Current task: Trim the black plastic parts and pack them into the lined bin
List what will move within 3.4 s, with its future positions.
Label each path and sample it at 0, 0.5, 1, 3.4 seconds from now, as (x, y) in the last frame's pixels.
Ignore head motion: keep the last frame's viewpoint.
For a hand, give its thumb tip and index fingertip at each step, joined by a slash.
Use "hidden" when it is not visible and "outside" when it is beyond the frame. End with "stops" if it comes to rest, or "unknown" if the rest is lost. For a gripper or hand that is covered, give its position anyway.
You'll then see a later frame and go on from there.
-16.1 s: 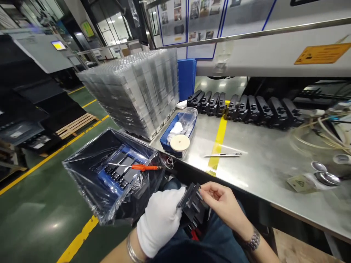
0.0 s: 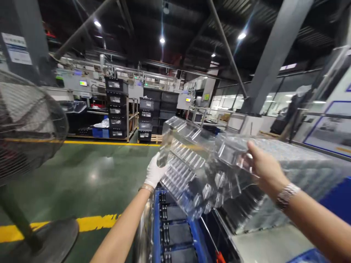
orange-handled file tool: (217, 250) (217, 250) (218, 260) (212, 239)
clear plastic tray: (202, 168) (180, 205) (177, 235) outside
left hand: (168, 165)/(157, 152) (164, 185)/(156, 174) (166, 192)/(159, 186) unknown
right hand: (245, 141)/(239, 155) (229, 197)/(228, 193) outside unknown

